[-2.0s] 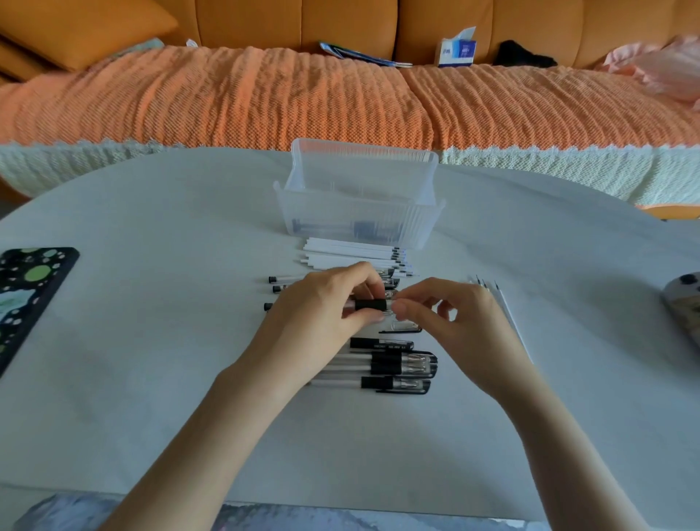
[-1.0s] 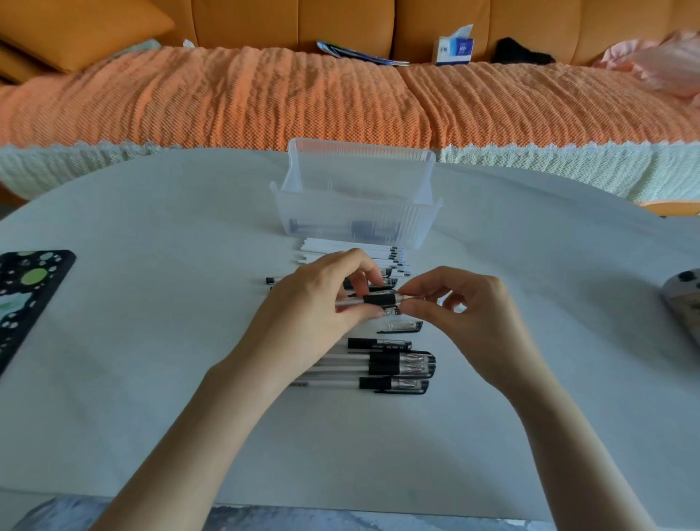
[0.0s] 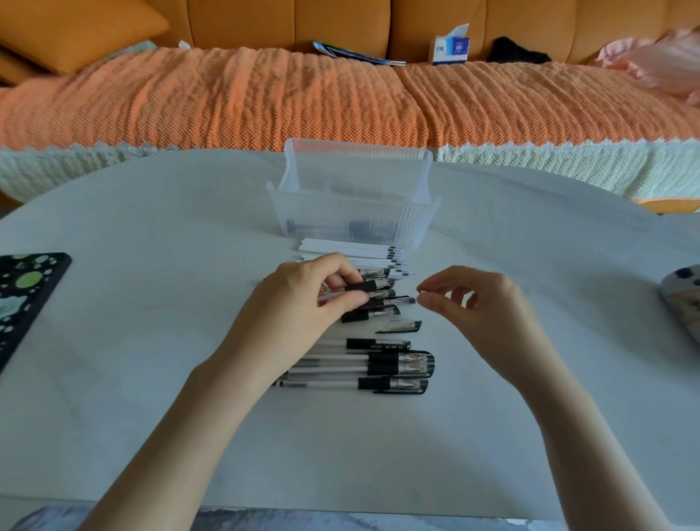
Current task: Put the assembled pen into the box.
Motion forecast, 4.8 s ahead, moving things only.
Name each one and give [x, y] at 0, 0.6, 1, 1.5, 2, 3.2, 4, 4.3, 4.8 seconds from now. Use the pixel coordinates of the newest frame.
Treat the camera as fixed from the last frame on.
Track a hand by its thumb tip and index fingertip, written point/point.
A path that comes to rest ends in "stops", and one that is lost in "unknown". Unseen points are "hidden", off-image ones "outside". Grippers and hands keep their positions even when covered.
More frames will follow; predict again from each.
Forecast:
clear pen with black grip: [350, 289] [359, 290] [379, 285] [373, 295] [368, 298] [361, 296] [317, 243] [317, 245] [308, 263]
silver cone pen tip: [419, 296] [414, 295] [409, 313] stops
thin translucent pen refill: [390, 281] [404, 276] [410, 273] [514, 314] [505, 342] hidden hidden hidden hidden
white pen refill: hidden hidden hidden hidden hidden [364, 269] [398, 242] [396, 244] [391, 261]
left hand: [369, 296]/[360, 286] [380, 292]/[372, 288] [395, 293]/[390, 291] [386, 302]/[379, 299] [382, 305]/[375, 302] [375, 301]/[370, 299] [315, 249]/[322, 252] [317, 251]/[319, 252] [320, 272]/[319, 260]
right hand: [417, 295]/[418, 295] [414, 292]/[412, 291] [424, 270]/[412, 275] [508, 252]/[502, 266] [478, 274]/[482, 283] [413, 271]/[414, 275] [462, 260]/[458, 259] [460, 260]/[455, 260] [465, 268]/[457, 264]

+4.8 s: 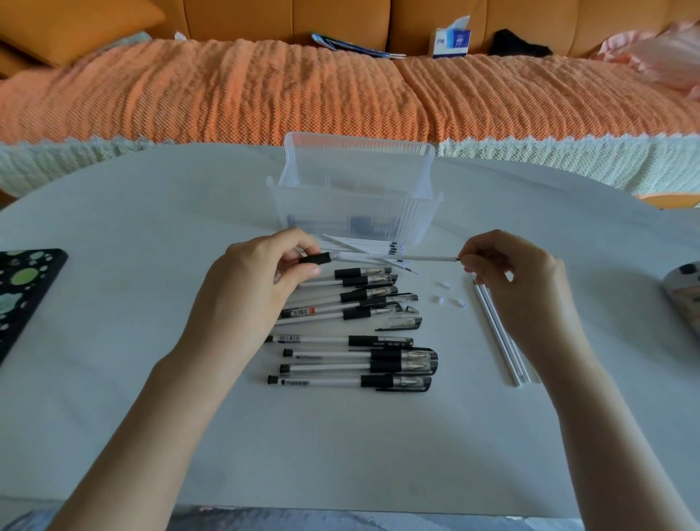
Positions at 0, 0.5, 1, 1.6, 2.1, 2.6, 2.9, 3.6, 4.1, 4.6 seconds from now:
clear pen with black grip: [310, 259] [351, 290] [345, 291] [342, 297] [330, 295] [333, 295] [336, 298] [342, 297] [347, 297] [350, 298]
silver cone pen tip: [411, 310] [411, 310] [411, 310] [411, 310] [411, 310] [411, 310] [411, 310] [408, 302] [398, 293] [389, 297]
white pen refill: [394, 257] [386, 285] [387, 285] [385, 290] hidden hidden hidden hidden hidden hidden
left hand: [322, 268]/[320, 256] [370, 298]/[380, 281] [386, 290]/[383, 284] [390, 291]/[382, 289] [372, 281]/[369, 289] [375, 286]/[368, 291] [377, 290]/[371, 294] [371, 296]/[377, 288] [378, 300]/[381, 291] [383, 307]/[389, 293]
right hand: [469, 265]/[461, 261] [398, 283]/[395, 284] [399, 280]/[397, 283] [393, 293]/[390, 295] [411, 286]/[408, 288] [455, 304]/[454, 303] [450, 298]/[448, 296] [406, 303]/[409, 304] [401, 294]/[403, 295] [392, 285]/[390, 308]

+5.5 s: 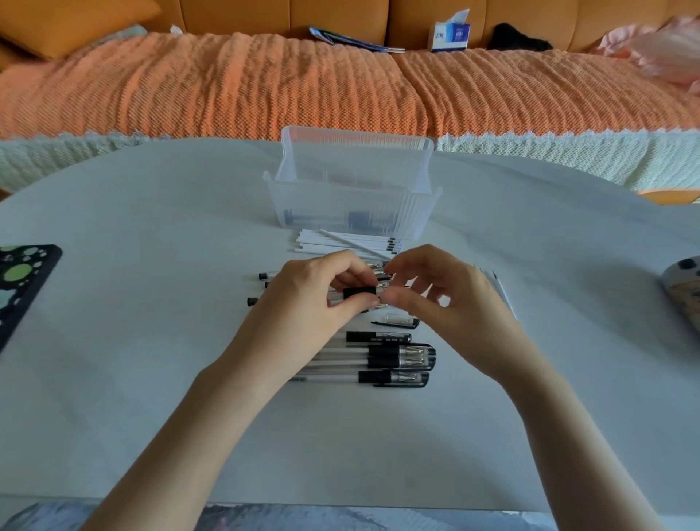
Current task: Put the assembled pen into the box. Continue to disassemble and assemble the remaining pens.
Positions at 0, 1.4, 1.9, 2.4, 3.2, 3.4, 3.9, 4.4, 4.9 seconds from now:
clear pen with black grip: [347, 292] [341, 285] [341, 283] [347, 289] [355, 294] [328, 268] [354, 169] [350, 186] [350, 186]
clear pen with black grip: [346, 310] [346, 310] [346, 310] [346, 310] [346, 310] [346, 310] [335, 314] [348, 299] [364, 289]
clear pen cap with black clip: [396, 321] [393, 321] [407, 294] [402, 288] [386, 290] [375, 262] [396, 171] [375, 186] [375, 186]
clear pen cap with black clip: [382, 304] [382, 304] [382, 304] [382, 304] [382, 304] [382, 304] [389, 310] [392, 293] [395, 289]
left hand: [383, 301]/[378, 287] [365, 288]/[367, 276] [362, 289]/[367, 274] [372, 295]/[376, 280] [365, 296]/[374, 290] [348, 273]/[353, 260] [360, 179]/[369, 165] [365, 161]/[368, 166] [391, 296]/[389, 286]
right hand: [381, 282]/[386, 280] [399, 322]/[406, 318] [416, 301]/[420, 294] [409, 293]/[409, 284] [394, 295]/[395, 288] [402, 285]/[402, 274] [382, 314]/[384, 306] [397, 289]/[394, 288] [401, 285]/[396, 288]

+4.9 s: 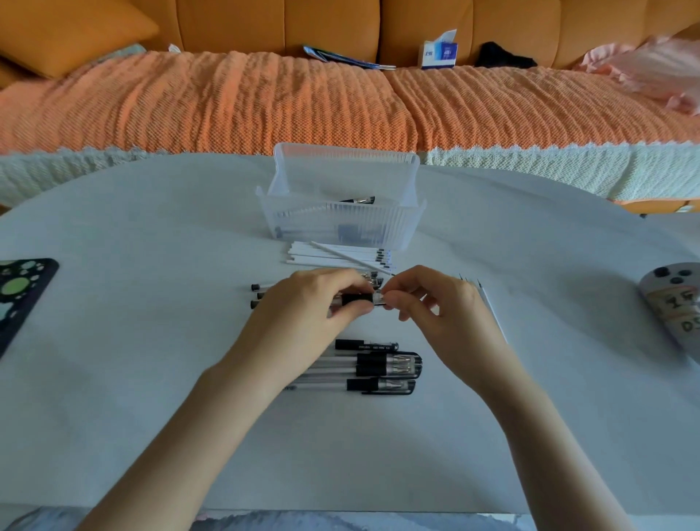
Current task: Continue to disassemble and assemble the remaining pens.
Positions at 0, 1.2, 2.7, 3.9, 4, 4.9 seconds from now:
clear pen with black grip: [346, 299] [328, 301] [342, 297] [334, 285] [336, 285] [348, 300]
clear pen cap with black clip: [380, 299] [371, 327] [376, 333] stops
silver cone pen tip: hidden [369, 295] [384, 296] [386, 308] [378, 319] [382, 318]
thin translucent pen refill: hidden hidden hidden [363, 277] [365, 277] [431, 266]
left hand: [377, 305]/[375, 295] [356, 307]/[342, 293] [365, 301]/[362, 298] [348, 288]/[348, 281] [349, 289]/[349, 283] [363, 303]/[360, 297]
right hand: [387, 295]/[382, 298] [375, 326]/[375, 318] [380, 300]/[380, 289] [386, 310]/[386, 309] [375, 320]/[375, 316] [483, 239]/[473, 243]

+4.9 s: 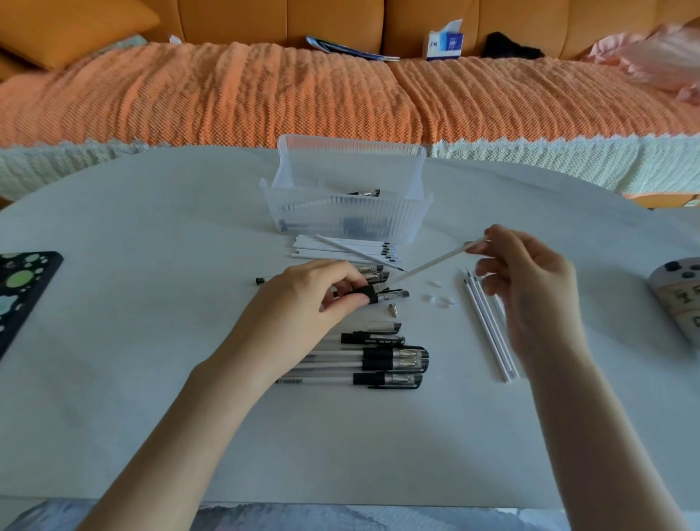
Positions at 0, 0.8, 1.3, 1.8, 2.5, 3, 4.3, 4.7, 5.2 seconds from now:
clear pen with black grip: [357, 293] [348, 292] [347, 289] [326, 251] [305, 239] [293, 255] [336, 295] [315, 286] [319, 292]
thin translucent pen refill: [440, 259] [473, 336] stops
white pen refill: [360, 253] [360, 253] [357, 252] [375, 231] [374, 245] [374, 262] [376, 286] [370, 287] [364, 287]
left hand: [369, 297]/[366, 291] [365, 295]/[364, 287] [361, 292]/[360, 284] [326, 257]/[332, 253] [306, 244]/[314, 242] [303, 261]/[309, 251] [378, 292]/[373, 291] [353, 276]/[346, 280] [357, 286]/[352, 287]
right hand: [492, 233]/[482, 237] [454, 265]/[460, 260] [402, 265]/[405, 258] [431, 262]/[429, 260] [429, 272]/[428, 269] [435, 275]/[432, 274] [382, 285]/[378, 295] [434, 302]/[432, 299] [437, 298]/[432, 293]

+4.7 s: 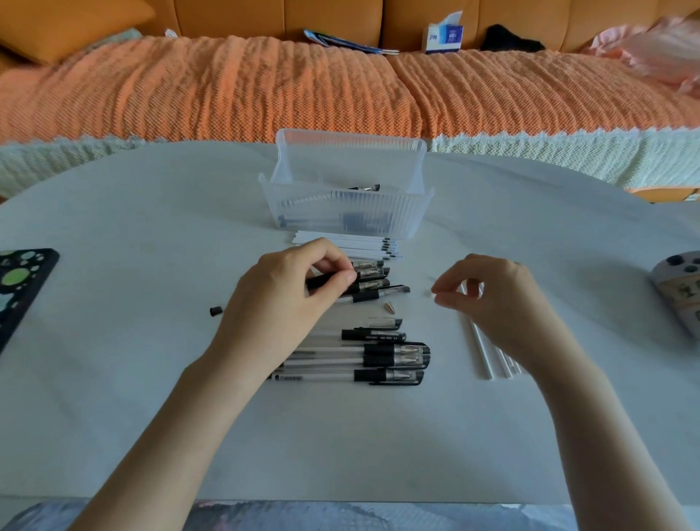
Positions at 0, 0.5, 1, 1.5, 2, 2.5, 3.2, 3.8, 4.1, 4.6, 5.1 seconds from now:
clear pen with black grip: [315, 282] [319, 288] [327, 290] [329, 290] [336, 294] [340, 293] [339, 293] [339, 293] [331, 289] [326, 287] [335, 292]
clear pen cap with black clip: [383, 323] [383, 323] [383, 323] [383, 323] [383, 323] [383, 323] [383, 323] [383, 323] [383, 323] [379, 299] [380, 290]
silver cone pen tip: [389, 308] [389, 308] [388, 304] [383, 285] [371, 289] [379, 289] [381, 290] [376, 291] [375, 285] [374, 282] hidden
left hand: [354, 272]/[347, 276] [358, 282]/[353, 282] [353, 290]/[362, 280] [360, 295]/[362, 282] [368, 299]/[368, 279] [369, 301]/[365, 289] [372, 302]/[368, 290] [366, 303]/[367, 289] [364, 295]/[364, 284] [350, 294]/[348, 278] [361, 299]/[364, 286]
right hand: [435, 298]/[434, 295] [439, 294]/[434, 288] [385, 302]/[387, 302] [386, 287]/[389, 285] [375, 284]/[371, 287] [380, 267]/[377, 302] [381, 270]/[381, 302] [374, 289]/[374, 290] [383, 292]/[385, 296] [392, 301]/[394, 300] [391, 291]/[391, 289]

